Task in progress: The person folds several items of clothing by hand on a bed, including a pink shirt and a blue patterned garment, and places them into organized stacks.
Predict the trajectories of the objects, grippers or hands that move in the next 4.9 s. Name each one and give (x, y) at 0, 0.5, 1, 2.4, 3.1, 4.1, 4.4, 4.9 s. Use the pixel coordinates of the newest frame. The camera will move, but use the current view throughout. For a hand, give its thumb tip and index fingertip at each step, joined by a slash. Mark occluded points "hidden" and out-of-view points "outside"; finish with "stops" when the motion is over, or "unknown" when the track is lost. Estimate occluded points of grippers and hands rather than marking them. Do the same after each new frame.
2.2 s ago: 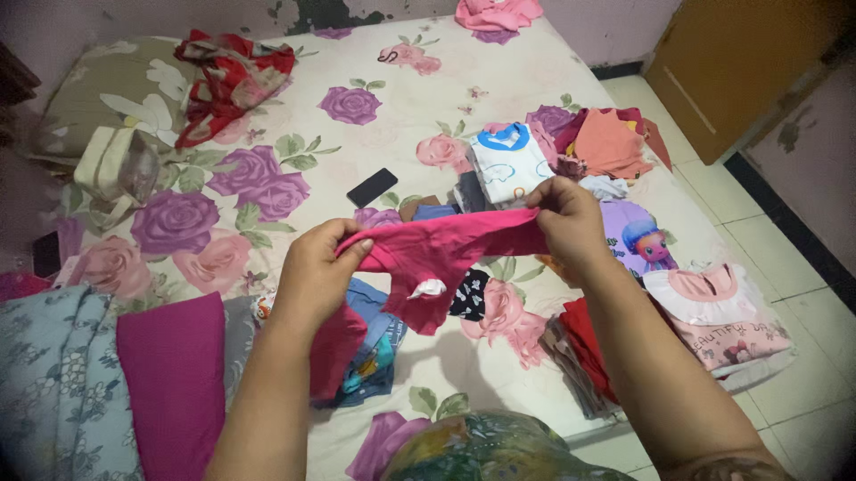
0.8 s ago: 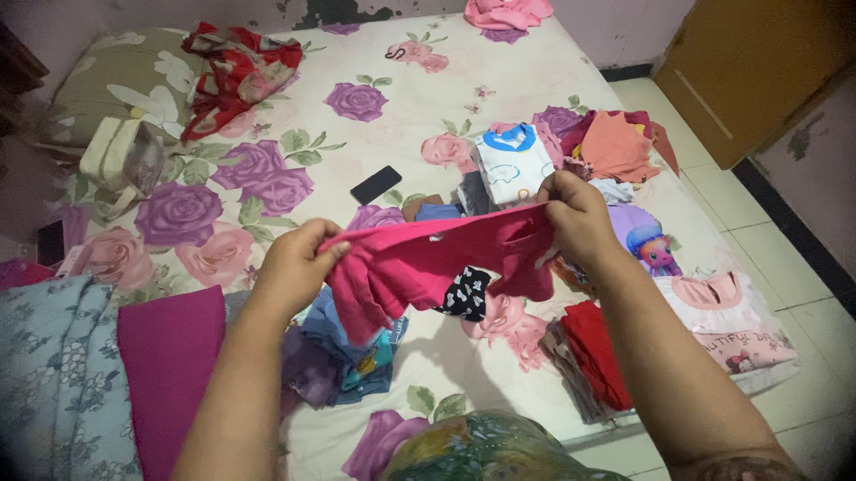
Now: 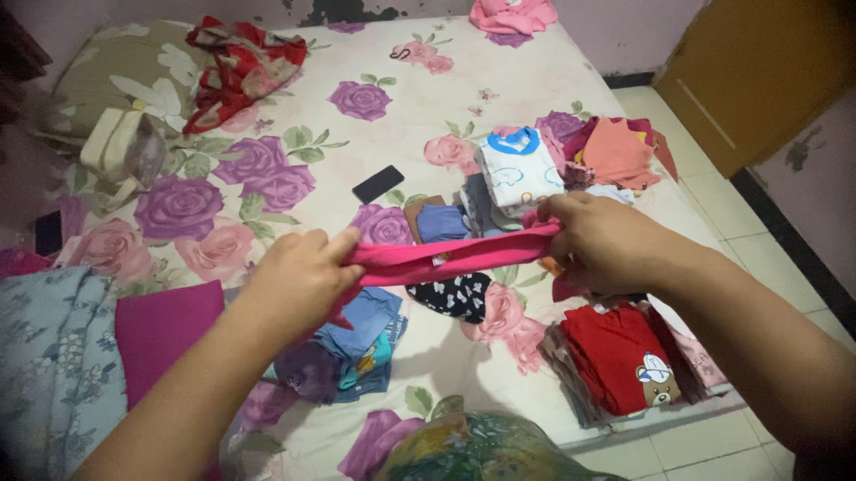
hot pink shirt: (452, 258) (449, 251) (457, 249) (531, 264) (515, 218) (545, 249) (513, 247) (528, 234)
left hand: (351, 296)/(354, 277) (330, 286)/(327, 282) (330, 284)/(314, 263) (420, 301)/(434, 245) (463, 216)/(465, 225) (530, 246)/(526, 229) (506, 228)/(508, 224) (508, 217)/(507, 211)
right hand: (564, 288)/(549, 266) (548, 267)/(545, 256) (553, 274)/(554, 263) (643, 246)/(648, 241) (564, 204)/(564, 204) (546, 206)/(534, 197) (534, 212)/(541, 202) (545, 220)/(520, 219)

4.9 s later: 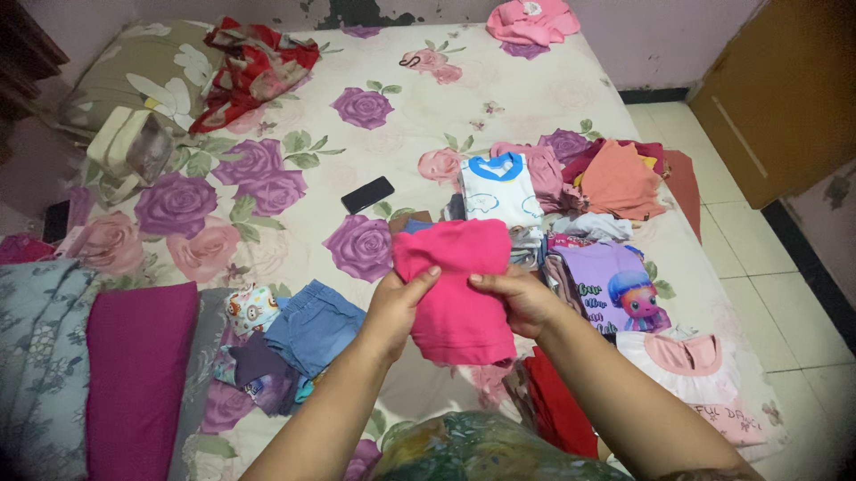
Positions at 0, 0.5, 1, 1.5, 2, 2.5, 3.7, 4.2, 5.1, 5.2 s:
hot pink shirt: (456, 290) (477, 263) (490, 285) (515, 175) (515, 188) (512, 189) (489, 192) stops
left hand: (432, 272)/(440, 262) (434, 270)/(459, 273) (438, 284)/(462, 286) (385, 348)/(410, 357) (385, 350)/(406, 359) (383, 346)/(404, 355) (577, 407)/(587, 428) outside outside outside
right hand: (477, 276)/(460, 268) (489, 268)/(490, 248) (509, 268)/(493, 269) (531, 178)/(523, 172) (534, 186)/(536, 189) (539, 198)/(547, 220) outside outside outside outside

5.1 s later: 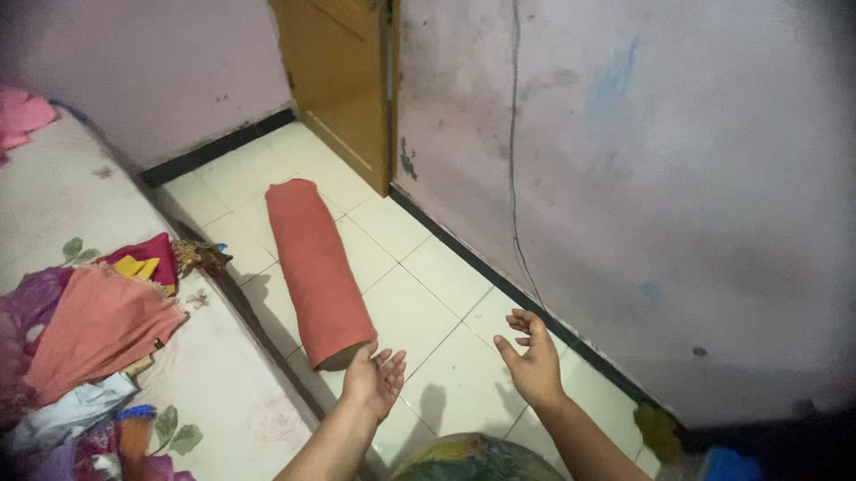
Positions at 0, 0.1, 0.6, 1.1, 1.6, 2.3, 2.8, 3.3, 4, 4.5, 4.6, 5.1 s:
brown wooden door: (341, 80) (341, 80) (341, 80) (341, 80) outside outside outside (395, 89) stops
left hand: (373, 348)/(390, 353) (373, 324)/(390, 330) (242, 273)/(267, 264) (249, 201)/(270, 194) (264, 179)/(280, 173) (276, 168)/(292, 164) (288, 152)/(302, 148) (298, 157)/(311, 152) (392, 379)/(386, 359) outside outside outside
right hand: (495, 339)/(514, 313) (492, 315)/(507, 289) (366, 191)/(362, 158) outside outside outside outside outside (360, 268)/(330, 284) outside outside outside

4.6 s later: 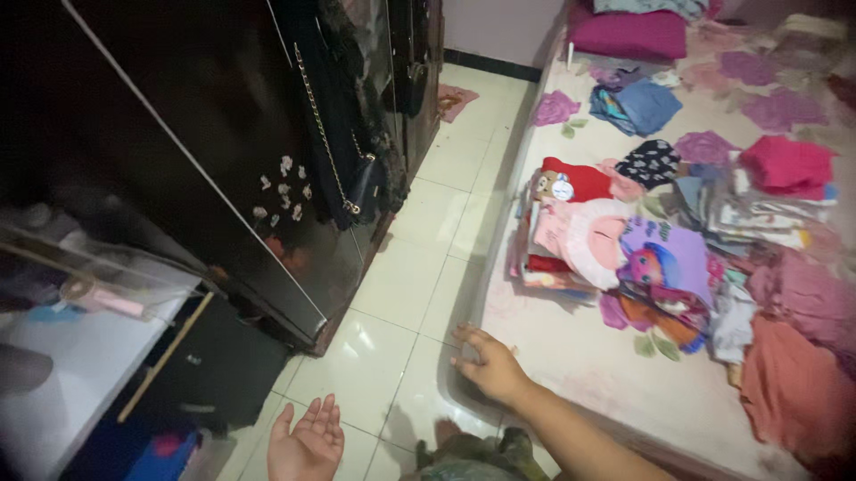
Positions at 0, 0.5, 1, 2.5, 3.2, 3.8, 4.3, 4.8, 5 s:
blue denim shorts: (647, 104) (647, 104) (647, 104) (636, 138) (629, 138) (809, 196) (783, 213) stops
blue Mickey Mouse garment: hidden hidden hidden (706, 11) (706, 11) (706, 11) (699, 40) (673, 60) (673, 45)
left hand: (290, 406)/(321, 404) (324, 229)/(348, 241) (398, 114)/(413, 131) (636, 104)/(624, 114) (655, 76)/(652, 87) (640, 97)/(636, 106) (641, 107)/(663, 99) (647, 86)/(650, 90) (647, 77)/(647, 82)
right hand: (457, 364)/(457, 337) (463, 216)/(467, 208) (497, 128)/(499, 125) (625, 83)/(627, 90) (660, 74)/(645, 83) (799, 83)/(793, 96) (655, 119)/(645, 121) (644, 118)/(637, 120) (656, 94)/(647, 103)

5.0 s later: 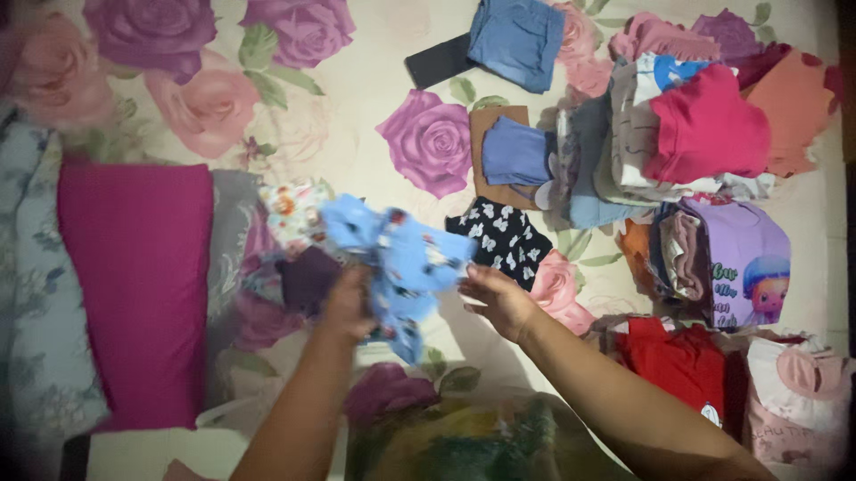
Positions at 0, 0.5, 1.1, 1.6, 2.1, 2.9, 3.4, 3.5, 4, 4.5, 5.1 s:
blue Mickey Mouse garment: (395, 265) (483, 307) (508, 310) stops
purple garment with colorful print: (301, 281) (301, 281) (339, 282) (466, 301) (472, 313) stops
white cartoon-print collared shirt: (294, 211) (294, 211) (294, 211) (308, 233) (344, 246) (698, 405) (788, 469) (711, 407) (837, 394) outside (789, 277)
left hand: (371, 269)/(386, 267) (411, 304)/(395, 293) (353, 297)/(342, 291) (331, 267)/(311, 285) (336, 263)/(333, 255) (581, 372)/(574, 364) (619, 361)/(647, 355) (639, 357)/(666, 350) (733, 332)/(755, 325) (692, 345)/(703, 347) (597, 365)/(615, 367)
right hand: (475, 273)/(469, 277) (545, 295)/(541, 289) (497, 312)/(491, 314) (513, 320)/(509, 319) (502, 317)/(494, 312) (682, 386)/(700, 347) outside outside outside/(828, 381) outside (813, 294)/(800, 290)

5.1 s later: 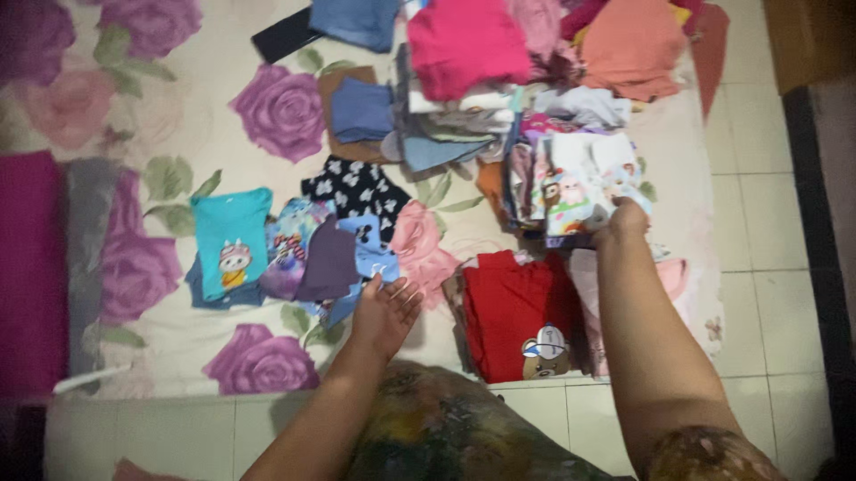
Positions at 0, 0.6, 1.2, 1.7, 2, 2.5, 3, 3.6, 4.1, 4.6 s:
white cartoon-print collared shirt: (593, 183) (566, 190) stops
turquoise bunny T-shirt: (231, 244) (231, 244) (231, 244) (235, 226) (233, 253) (276, 259) (217, 208) (196, 121) (239, 143) (358, 190)
left hand: (377, 277)/(405, 281) (300, 282)/(311, 289) (271, 287)/(268, 291) (212, 257)/(217, 258) (160, 256)/(185, 230) (200, 256)/(165, 192) (112, 140)/(86, 109) outside outside (246, 152)/(304, 136)
right hand: (614, 196)/(611, 196) (412, 253)/(417, 234) (355, 293)/(357, 288) (339, 306)/(343, 301) (320, 271)/(310, 275) (255, 252)/(242, 203) (269, 159)/(302, 156) (263, 31)/outside (410, 95)/(355, 66) (459, 172)/(404, 159)

